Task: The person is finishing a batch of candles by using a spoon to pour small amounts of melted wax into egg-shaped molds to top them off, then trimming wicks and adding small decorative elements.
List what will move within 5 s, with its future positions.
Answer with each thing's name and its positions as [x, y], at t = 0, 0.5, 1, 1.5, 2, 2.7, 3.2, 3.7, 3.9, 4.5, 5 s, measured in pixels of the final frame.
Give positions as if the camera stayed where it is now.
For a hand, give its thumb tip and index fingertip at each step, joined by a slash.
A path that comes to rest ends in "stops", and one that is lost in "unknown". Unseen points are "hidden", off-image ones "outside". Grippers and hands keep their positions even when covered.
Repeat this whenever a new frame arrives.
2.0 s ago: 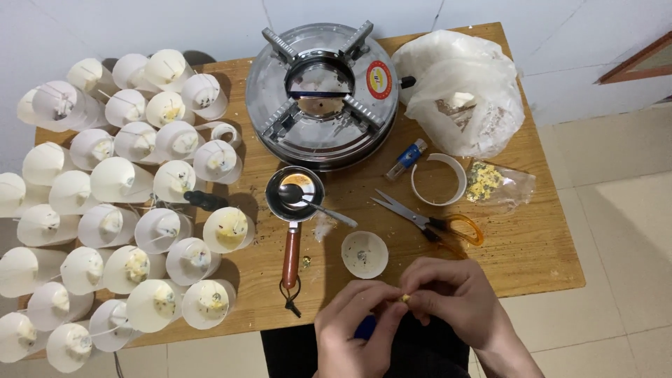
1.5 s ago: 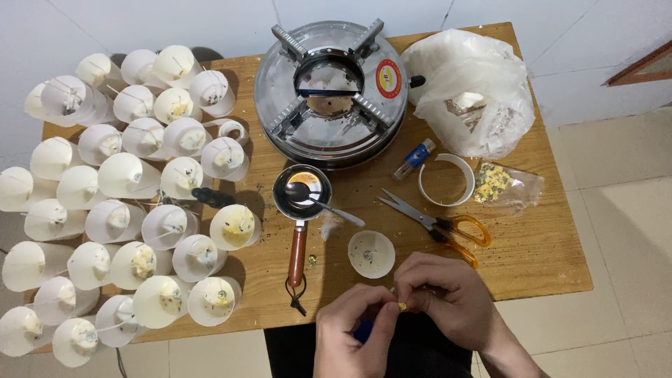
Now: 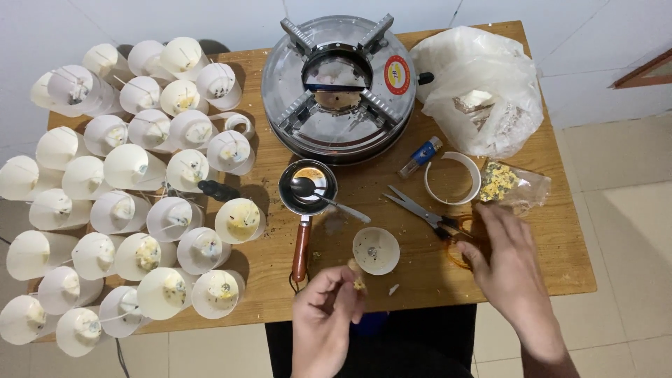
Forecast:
orange-handled scissors: [437, 222] [478, 267] [429, 332] [401, 321] [392, 317] [399, 317] [394, 320] stops
small dried yellow flower: [358, 283] [348, 279] [368, 271] [372, 272] [371, 266] [368, 259] [371, 259] [370, 257] [369, 256] [370, 264] [372, 264]
left hand: [349, 282]/[364, 291] [343, 280]/[346, 280] [361, 276]/[366, 279] [364, 277]/[368, 283] [367, 274]/[371, 276] [363, 265]/[370, 268] [366, 266]/[372, 268] [366, 265]/[372, 268] [363, 264]/[370, 268] [365, 267]/[372, 280] [364, 263]/[372, 279]
right hand: [460, 247]/[476, 205] [485, 293]/[475, 277] [427, 333]/[404, 327] [414, 363]/[385, 350] [389, 348]/[379, 339] [392, 344]/[383, 338] [382, 347]/[385, 342] [372, 340]/[387, 342] [374, 339]/[385, 340] [377, 353]/[387, 345] [375, 347]/[388, 343]

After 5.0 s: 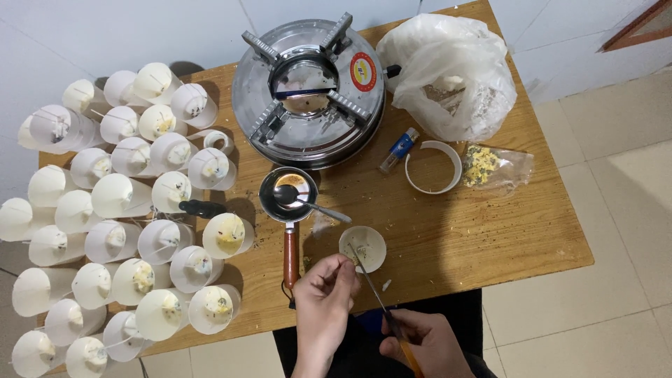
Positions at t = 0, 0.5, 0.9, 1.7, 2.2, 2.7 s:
orange-handled scissors: [388, 317] [437, 328] [461, 250] [427, 231] stops
small dried yellow flower: [356, 264] hidden hidden [398, 269] hidden hidden
white cup candle mold: [362, 249] [362, 249] [362, 249] [362, 249] [357, 253] [342, 291]
left hand: [349, 263]/[358, 277] [336, 273]/[348, 283] [424, 285]/[419, 297] [390, 307]/[396, 300] [380, 275]/[336, 243] [364, 301]/[309, 269]
right hand: [373, 344]/[387, 339] [416, 345]/[421, 325] [470, 279]/[488, 266] [449, 260]/[472, 218] [396, 259]/[398, 221] [412, 269]/[410, 238]

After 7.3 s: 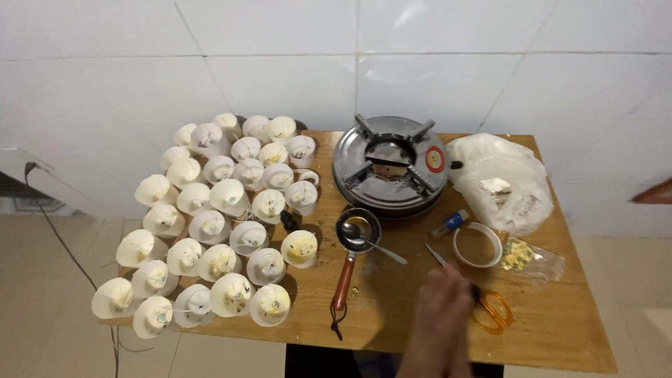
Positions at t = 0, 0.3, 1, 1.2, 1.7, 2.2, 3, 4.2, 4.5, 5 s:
small pot with wooden handle: [358, 230] [358, 230] [353, 225] [355, 227] [362, 226] [363, 229] [365, 229] [430, 238] [423, 236] [420, 237]
metal spoon: [374, 245] [374, 245] [374, 237] [415, 219] [507, 178] [503, 184] [517, 176] [460, 235] [545, 196] [506, 185]
right hand: [424, 348]/[405, 314] [460, 309]/[479, 248] [393, 241]/[383, 236] [537, 237]/[509, 235] [525, 190]/[512, 186] [530, 202]/[507, 193] [545, 168]/[534, 172] [502, 253]/[486, 254] [580, 208]/[575, 201] [523, 205]/[507, 196]

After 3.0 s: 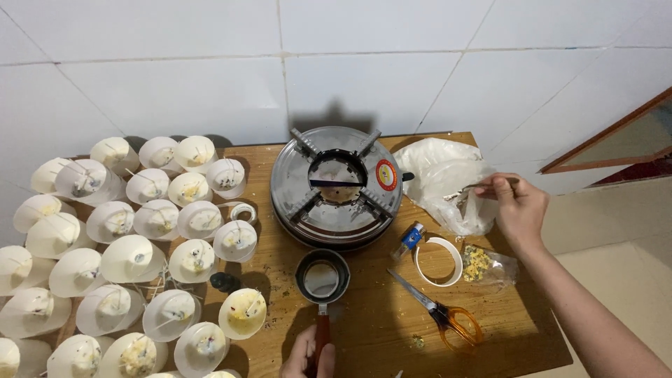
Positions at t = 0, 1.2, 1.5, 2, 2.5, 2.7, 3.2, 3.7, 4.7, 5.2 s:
small pot with wooden handle: [322, 277] [401, 287] [392, 283] [387, 280] [385, 283] [384, 282] [384, 281] [384, 282] [403, 293] [356, 299]
metal spoon: [470, 188] [433, 282] [505, 217] [461, 200] [482, 192] [475, 193] [476, 194] [495, 188] [433, 284] [387, 276]
left hand: [331, 342]/[328, 329] [395, 360]/[391, 343] [389, 354]/[384, 340] [386, 347]/[380, 333] [386, 349]/[380, 335] [386, 348]/[380, 337] [384, 349]/[379, 336] [383, 347]/[376, 334] [396, 365]/[392, 350] [361, 365]/[358, 351]
right hand: [496, 178]/[486, 183] [482, 300]/[466, 303] [541, 227]/[535, 220] [480, 218]/[464, 212] [518, 209]/[498, 200] [509, 210]/[486, 200] [502, 197]/[482, 194] [514, 180]/[508, 185] [476, 296]/[460, 305] [416, 299]/[424, 236]

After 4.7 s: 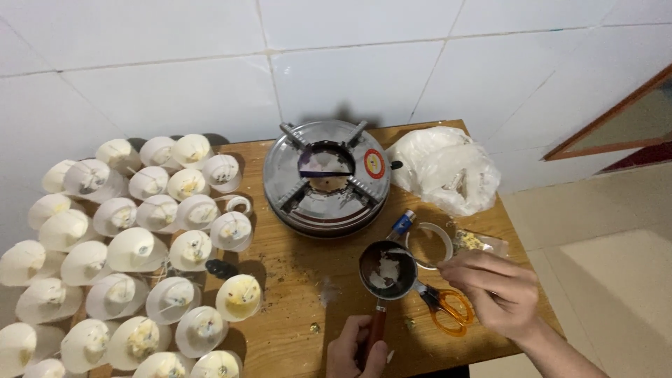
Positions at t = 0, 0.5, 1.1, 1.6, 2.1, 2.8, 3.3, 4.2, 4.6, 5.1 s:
small pot with wooden handle: [387, 270] [347, 274] [319, 272] [309, 286] [314, 278] [316, 277] [322, 269] [325, 269] [343, 223] [326, 143]
metal spoon: [418, 261] [377, 258] [334, 266] [334, 266] [334, 266] [334, 266] [334, 266] [334, 266] [376, 208] [348, 133]
dropper with black bulb: [215, 267] [215, 267] [215, 267] [213, 258] [314, 256] [278, 250] [211, 255] [215, 266] stops
left hand: [385, 340]/[382, 328] [351, 341]/[349, 329] [322, 345]/[324, 328] [323, 345]/[325, 333] [324, 345]/[325, 334] [326, 343]/[326, 334] [325, 342]/[325, 330] [333, 333]/[332, 320] [348, 294]/[350, 286] [317, 207]/[329, 199]
right hand: [454, 269]/[439, 278] [400, 276]/[407, 216] [217, 277]/[207, 251] [214, 264]/[214, 252] [321, 256]/[323, 247] [278, 255]/[279, 245] [203, 265]/[207, 246] [391, 249]/[421, 196] [394, 217]/[390, 195] [367, 128]/[357, 129]

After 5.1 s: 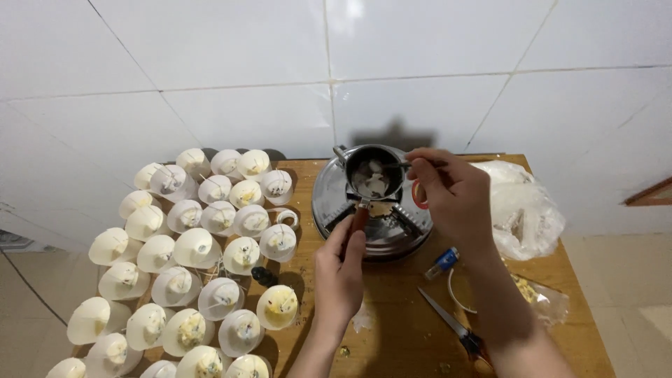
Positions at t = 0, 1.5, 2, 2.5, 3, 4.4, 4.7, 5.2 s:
small pot with wooden handle: [374, 173] [368, 179] [369, 180] [371, 180] [369, 179] [378, 182] [377, 183] [354, 177]
metal spoon: [397, 166] [382, 179] [377, 175] [384, 170] [384, 187] [394, 182] [398, 187] [373, 189]
left hand: [359, 233]/[371, 226] [355, 235]/[361, 227] [356, 236]/[362, 228] [358, 237]/[364, 229] [356, 237]/[362, 229] [368, 242]/[362, 231] [363, 238]/[362, 234] [343, 229]/[342, 226]
right hand: [416, 163]/[406, 163] [406, 168]/[395, 176] [401, 168]/[389, 174] [407, 164]/[395, 171] [410, 169]/[397, 180] [419, 166]/[405, 175] [422, 171]/[410, 176] [401, 174]/[388, 178]

